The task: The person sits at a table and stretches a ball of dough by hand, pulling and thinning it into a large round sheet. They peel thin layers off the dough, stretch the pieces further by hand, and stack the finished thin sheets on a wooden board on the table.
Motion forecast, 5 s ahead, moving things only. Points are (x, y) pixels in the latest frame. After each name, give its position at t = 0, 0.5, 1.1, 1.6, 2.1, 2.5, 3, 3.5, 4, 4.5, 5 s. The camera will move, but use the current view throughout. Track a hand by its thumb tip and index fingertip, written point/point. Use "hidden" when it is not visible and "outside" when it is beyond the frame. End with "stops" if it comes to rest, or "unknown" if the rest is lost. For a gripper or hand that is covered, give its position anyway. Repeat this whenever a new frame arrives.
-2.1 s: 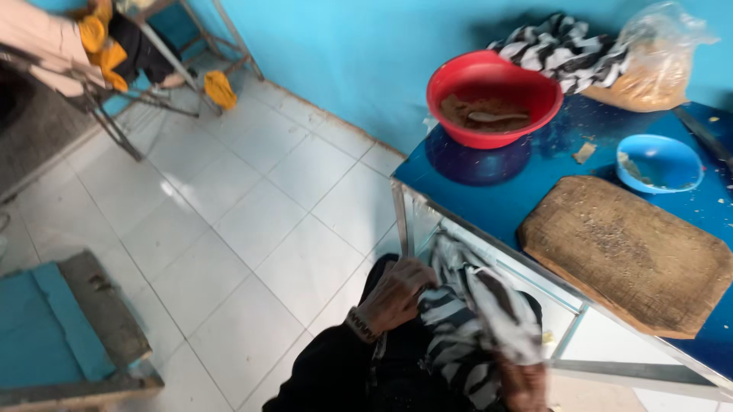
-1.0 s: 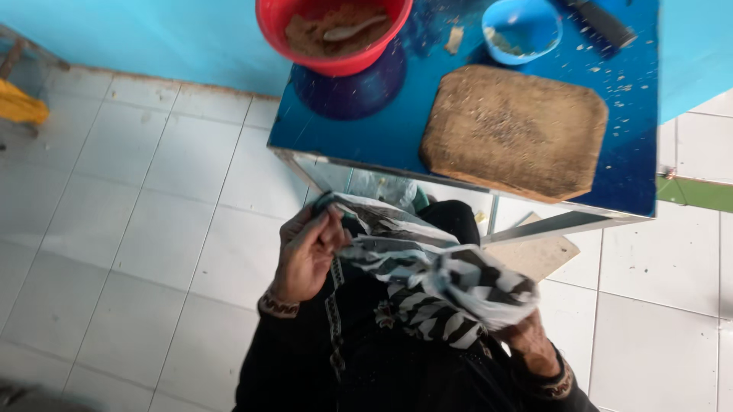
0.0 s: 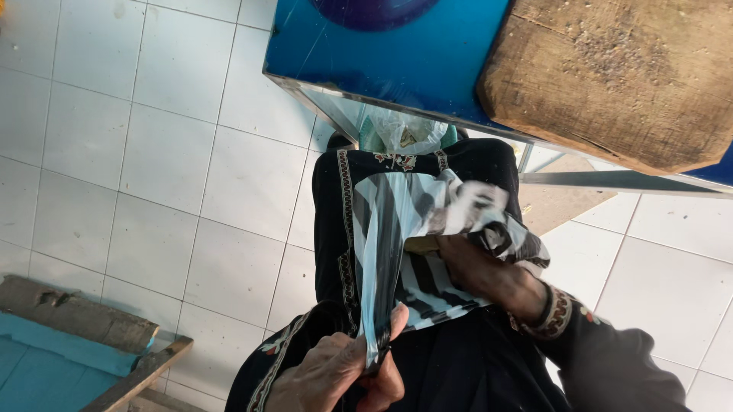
black-and-white striped plastic bag: (429, 235) (430, 247) (437, 255) (439, 251) (434, 312) (417, 326) (422, 279) (505, 189) hidden hidden hidden
round stack of dough sheets: (421, 244) hidden hidden (501, 309) (610, 215) (392, 310) (438, 293) (618, 269) (582, 248) (576, 216) (494, 210)
left hand: (393, 402)/(399, 308) (405, 408)/(415, 326) outside/(411, 331) outside/(362, 300) outside outside/(319, 395) (380, 326)/(382, 268) (440, 198)/(454, 183) (527, 42)/(511, 21) (517, 163)/(521, 177) (435, 189)/(477, 187)
right hand: (454, 253)/(435, 232) (460, 266)/(444, 247) (478, 302)/(456, 286) (533, 332)/(539, 285) (639, 255)/(679, 226) (417, 347)/(409, 325) (459, 334)/(447, 309) (633, 294)/(650, 285) (598, 257)/(611, 249) (580, 233)/(601, 221) (488, 261)/(511, 228)

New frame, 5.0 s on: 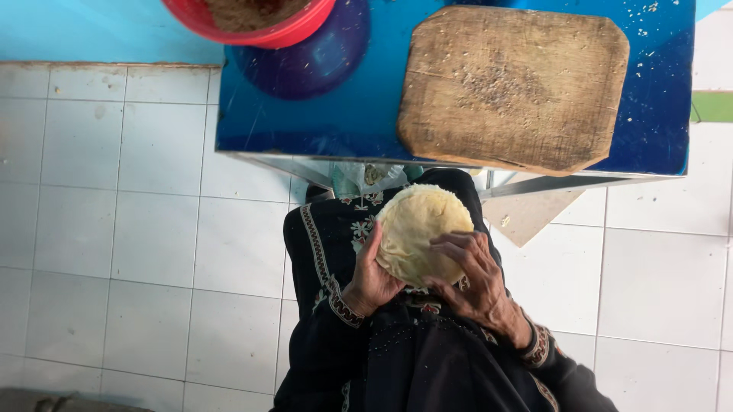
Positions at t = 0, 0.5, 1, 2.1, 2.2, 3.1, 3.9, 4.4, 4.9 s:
round stack of dough sheets: (424, 235) (417, 245) (427, 242) (421, 237) (422, 240) (436, 265) (444, 284) stops
left hand: (372, 224)/(412, 216) (412, 293)/(401, 284) (414, 287)/(421, 243) (382, 233)/(407, 224) (387, 234)/(412, 227) (429, 300)/(412, 211) (423, 297)/(432, 226) (431, 326)/(431, 229) (433, 318)/(428, 228)
right hand: (422, 283)/(434, 249) (404, 281)/(412, 269) (411, 296)/(419, 281) (461, 263)/(475, 239) (451, 282)/(450, 264) (449, 310)/(447, 288) (443, 308)/(443, 297) (445, 319)/(438, 299) (441, 310)/(440, 294)

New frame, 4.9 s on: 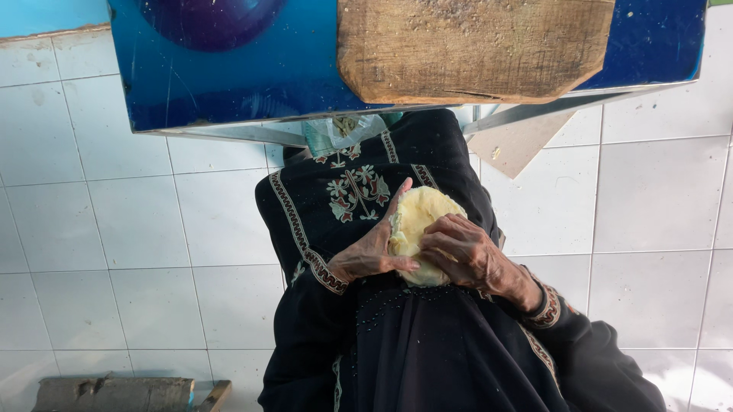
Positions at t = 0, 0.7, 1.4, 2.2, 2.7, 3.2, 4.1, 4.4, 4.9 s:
round stack of dough sheets: (426, 236) (424, 233) (418, 227) (406, 220) (419, 226) (418, 226) (401, 217) (396, 207) (391, 199)
thin torn dough sheet: hidden (429, 224) (446, 213) (432, 210) (432, 203) (430, 202) (430, 208) (424, 208) (416, 212)
left hand: (420, 271)/(406, 177) (415, 238)/(399, 178) (407, 217)/(393, 176) (395, 214)/(378, 176) (433, 242)/(429, 202) (425, 226)/(426, 218) (403, 211)/(373, 170) (398, 212)/(365, 176) (392, 215)/(365, 185)
right hand: (428, 261)/(425, 245) (443, 222)/(436, 214) (463, 207)/(446, 198) (455, 206)/(452, 197) (425, 229)/(419, 212) (443, 227)/(438, 222) (448, 213)/(448, 203) (440, 217)/(424, 198) (425, 211)/(419, 199)

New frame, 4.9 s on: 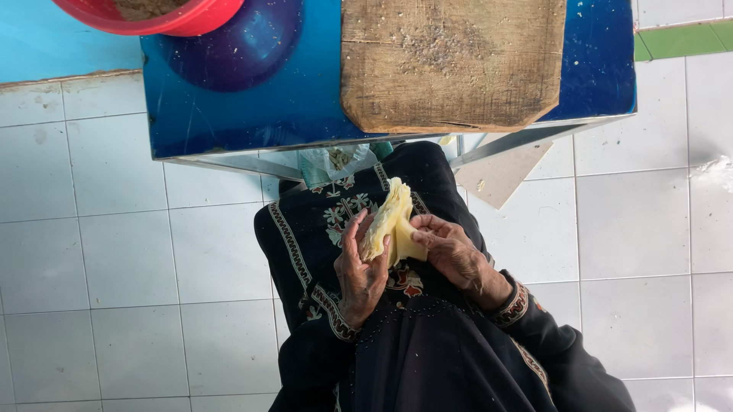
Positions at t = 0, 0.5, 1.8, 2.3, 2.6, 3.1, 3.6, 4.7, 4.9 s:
round stack of dough sheets: (386, 222) (370, 219) (333, 240) (337, 236) (339, 236) (356, 223) (394, 220) (369, 221) (378, 234)
thin torn dough sheet: (409, 237) (400, 225) (456, 88) outside (460, 30) (468, 45) stops
left hand: (387, 237)/(362, 210) (374, 237)/(341, 210) (316, 232)/(294, 209) (322, 228)/(300, 208) (326, 226)/(304, 209) (336, 217)/(319, 194) (387, 254)/(341, 178) (342, 247)/(365, 218) (370, 259)/(379, 223)
right hand: (417, 235)/(411, 224) (406, 228)/(394, 216) (500, 75)/(483, 73) outside (443, 102)/(450, 67) (482, 138)/(483, 111) (401, 255)/(403, 225) (418, 233)/(430, 193) (404, 237)/(407, 216)

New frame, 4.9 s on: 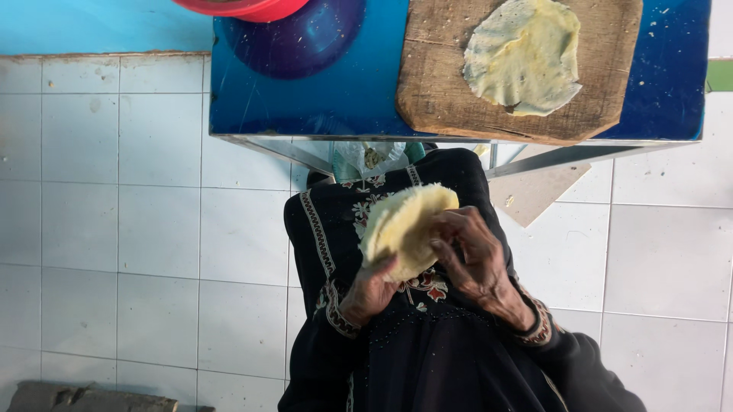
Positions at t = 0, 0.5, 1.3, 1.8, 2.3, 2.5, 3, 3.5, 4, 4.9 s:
round stack of dough sheets: (407, 232) (400, 227) (406, 227) (396, 229) (392, 222) (387, 228) (364, 230) (364, 227) (369, 228) (391, 219)
thin round dough sheet: hidden hidden hidden (416, 229) (421, 227) (425, 229) (482, 231) outside (525, 32) (518, 60)
left hand: (395, 256)/(408, 223) (405, 270)/(393, 236) (424, 268)/(408, 219) (384, 233)/(385, 216) (386, 241)/(381, 222) (370, 239)/(372, 219) (328, 237)/(337, 216) (334, 225)/(343, 212) (341, 222)/(346, 214) (353, 226)/(357, 205)
right hand: (433, 238)/(439, 218) (416, 258)/(414, 231) (430, 246)/(417, 243) (433, 239)/(422, 238) (424, 231)/(416, 224) (440, 228)/(431, 215) (512, 226)/(506, 213) (578, 59)/(574, 25) (497, 91)/(499, 50) (575, 87)/(569, 65)

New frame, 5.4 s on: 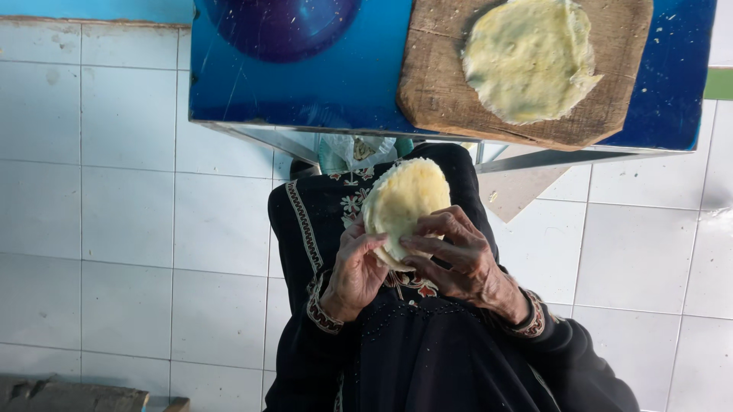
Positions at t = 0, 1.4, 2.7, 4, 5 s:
round stack of dough sheets: (405, 213) (411, 227) (394, 239) (360, 231) (407, 218)
thin round dough sheet: hidden (427, 231) (440, 236) (540, 51) (533, 65)
left hand: (377, 233)/(392, 202) (408, 237)/(401, 208) (371, 246)/(377, 222) (332, 233)/(336, 218) (394, 260)/(387, 199)
right hand: (407, 276)/(404, 254) (450, 226)/(433, 220) (465, 232)/(455, 226) (527, 98)/(529, 64) (409, 267)/(417, 245)

